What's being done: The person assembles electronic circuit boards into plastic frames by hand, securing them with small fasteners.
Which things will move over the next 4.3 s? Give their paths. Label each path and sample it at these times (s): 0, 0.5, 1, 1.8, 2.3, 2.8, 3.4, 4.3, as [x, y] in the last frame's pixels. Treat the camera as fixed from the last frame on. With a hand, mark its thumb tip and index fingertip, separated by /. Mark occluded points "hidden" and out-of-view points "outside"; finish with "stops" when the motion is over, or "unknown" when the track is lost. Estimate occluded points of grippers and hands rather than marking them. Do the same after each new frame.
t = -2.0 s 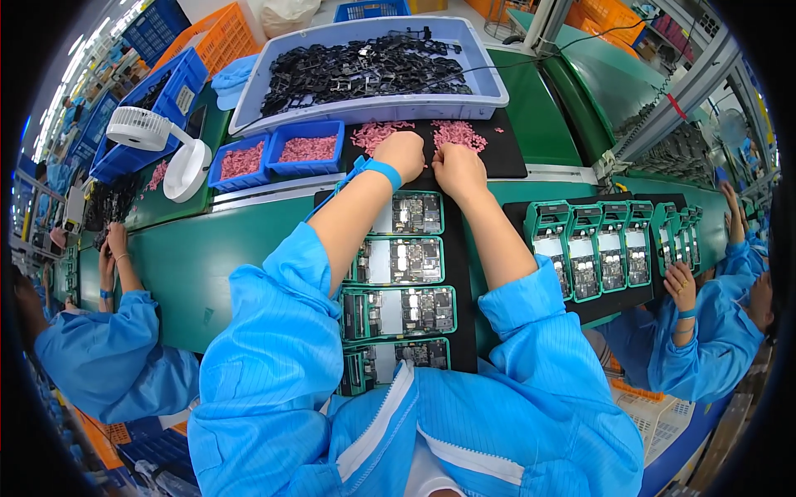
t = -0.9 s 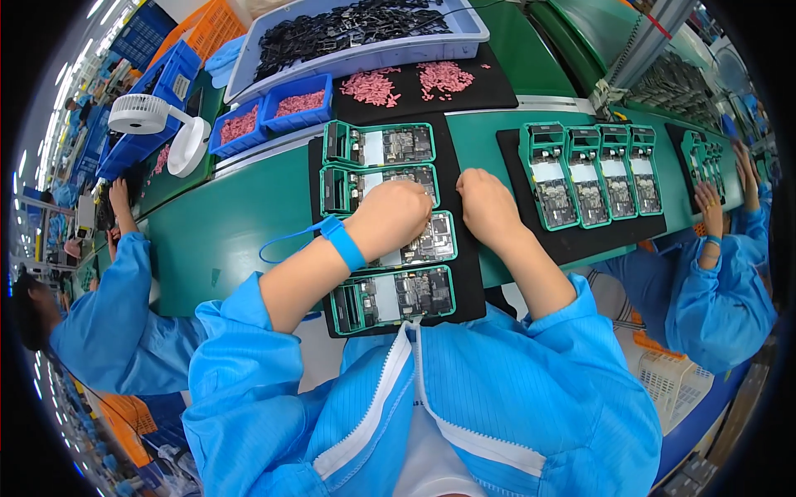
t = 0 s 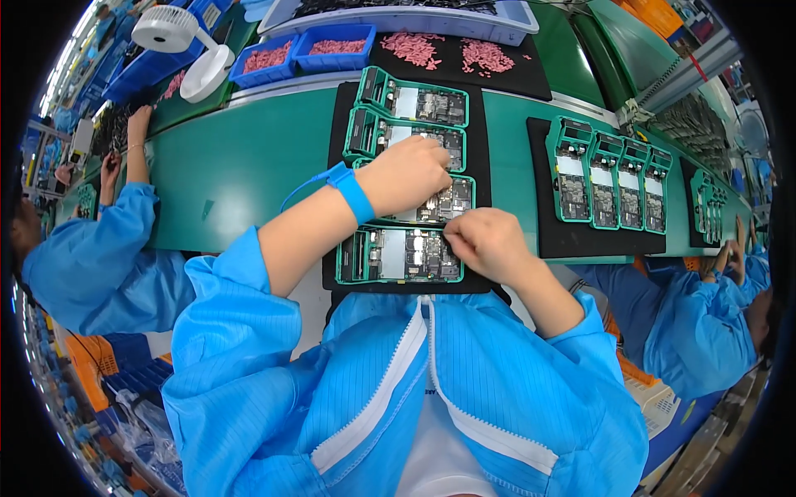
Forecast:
left hand: [435, 188]/[435, 187] [436, 189]/[437, 189] [420, 101]/[422, 101] [419, 77]/[418, 77] [419, 74]/[416, 74] [435, 107]/[433, 104] [430, 117]/[434, 114] [351, 74]/[358, 64]
right hand: [455, 235]/[457, 231] [456, 249]/[452, 239] [467, 214]/[463, 208] [444, 76]/[445, 74] [454, 84]/[455, 76] [485, 116]/[488, 117] [483, 137]/[481, 130] [447, 158]/[448, 153]

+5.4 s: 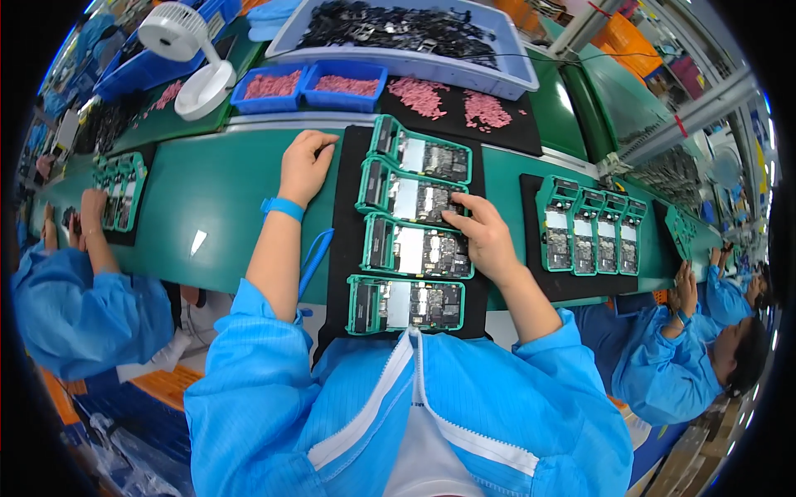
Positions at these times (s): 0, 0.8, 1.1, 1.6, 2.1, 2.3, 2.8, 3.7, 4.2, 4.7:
black tray with four green circuit-board frames: [415, 224] [415, 224] [415, 224] [415, 224] [403, 227] [399, 227] [420, 236] [584, 225] [609, 230] [609, 230]
left hand: [330, 148]/[334, 140] [309, 148]/[312, 144] [302, 149]/[307, 145] stops
right hand: [469, 226]/[449, 213] [457, 207]/[459, 194] [454, 208]/[455, 195] [452, 208]/[452, 196] [449, 172]/[466, 160] [452, 151]/[463, 153] [498, 172]/[499, 173] [643, 268]/[644, 280] [560, 135]/[570, 127] [511, 116]/[514, 104]

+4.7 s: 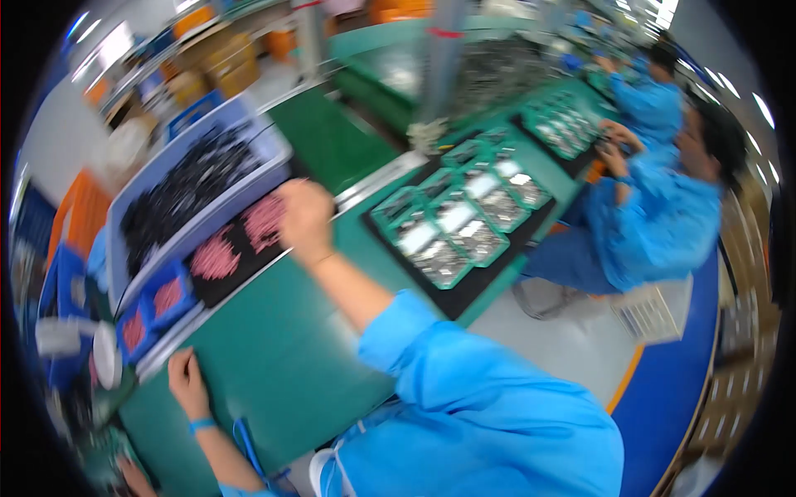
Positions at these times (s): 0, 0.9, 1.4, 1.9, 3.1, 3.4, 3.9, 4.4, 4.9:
black tray with four green circuit-board frames: [123, 444] [123, 444] [123, 444] [123, 444] [194, 391] [219, 417] [258, 414] [294, 377] [291, 375]
left hand: [193, 358]/[192, 351] [286, 240]/[283, 240] [280, 246]/[277, 247] [234, 324]/[231, 325] [156, 418]/[156, 418] [205, 457]/[207, 458] [314, 477]/[318, 475] [368, 478]/[373, 475] outside
right hand: [295, 204]/[288, 191] [303, 228]/[299, 226] [296, 236]/[298, 232] [304, 225]/[310, 223] [248, 322]/[252, 324] [247, 305]/[253, 307] [234, 286]/[234, 283] [269, 272]/[273, 269] [278, 280]/[274, 279]

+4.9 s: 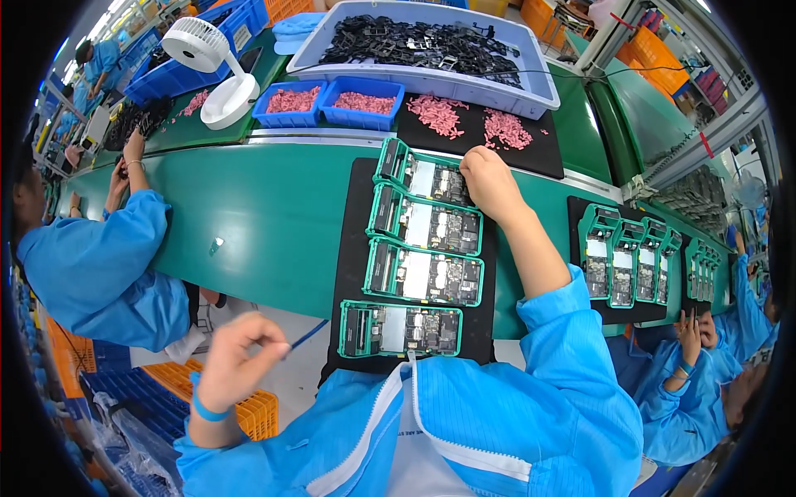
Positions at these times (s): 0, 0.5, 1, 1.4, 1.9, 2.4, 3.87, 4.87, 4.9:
left hand: [285, 349]/[280, 347] [320, 194]/[311, 186] [452, 209]/[450, 206] [447, 210]/[441, 209] [434, 226]/[435, 222] [424, 188]/[423, 176] [448, 262]/[447, 258] [438, 261]/[437, 255] [436, 256]/[435, 251]
right hand: [468, 172]/[467, 169] [470, 177]/[464, 173] [470, 183]/[461, 171] [468, 183]/[458, 172] [487, 163]/[479, 155] [503, 151]/[504, 150] [510, 160]/[510, 156] [450, 305]/[457, 301] [449, 303]/[456, 300]

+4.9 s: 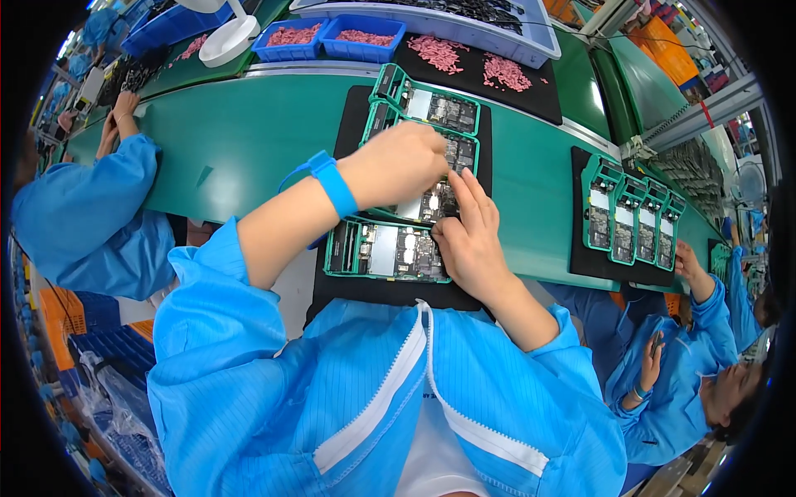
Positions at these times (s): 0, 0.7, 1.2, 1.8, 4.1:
left hand: [430, 181]/[429, 176] [386, 132]/[396, 117] [381, 48]/[382, 40] [448, 76]/[442, 73] [446, 127]/[444, 123]
right hand: [442, 232]/[449, 229] [442, 240]/[448, 239] [450, 253]/[445, 243] [467, 83]/[470, 80] [486, 139]/[488, 139]

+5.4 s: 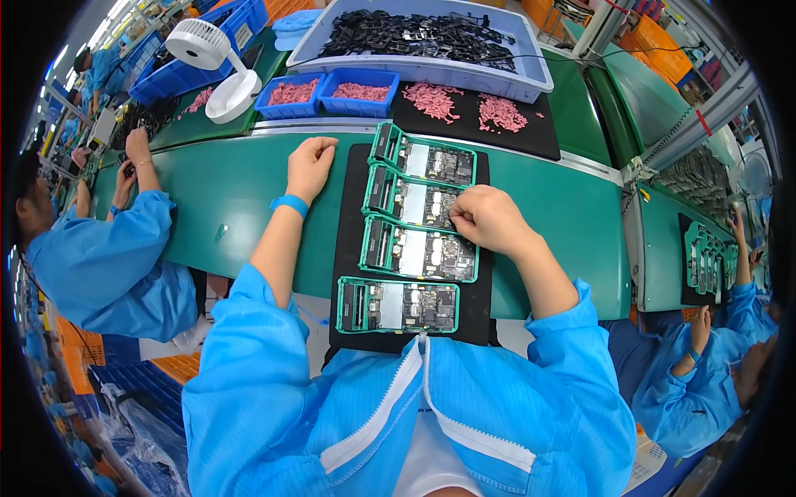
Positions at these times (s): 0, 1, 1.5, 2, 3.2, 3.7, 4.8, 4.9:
black tray with four green circuit-board frames: [417, 230] [417, 230] [417, 230] [420, 230] [631, 246] [652, 228] stops
left hand: [333, 147]/[337, 142] [341, 150]/[345, 145] [341, 150]/[344, 147] [339, 148]/[342, 145] [329, 153]/[332, 149] [337, 153]/[340, 150] [362, 236]/[364, 199] [396, 161]/[405, 133]
right hand: [460, 217]/[462, 215] [462, 215]/[464, 214] [491, 218]/[465, 207] [467, 156]/[489, 154] [667, 276]/[675, 297] [528, 142]/[527, 138] [511, 135]/[515, 138] [505, 133]/[508, 137]

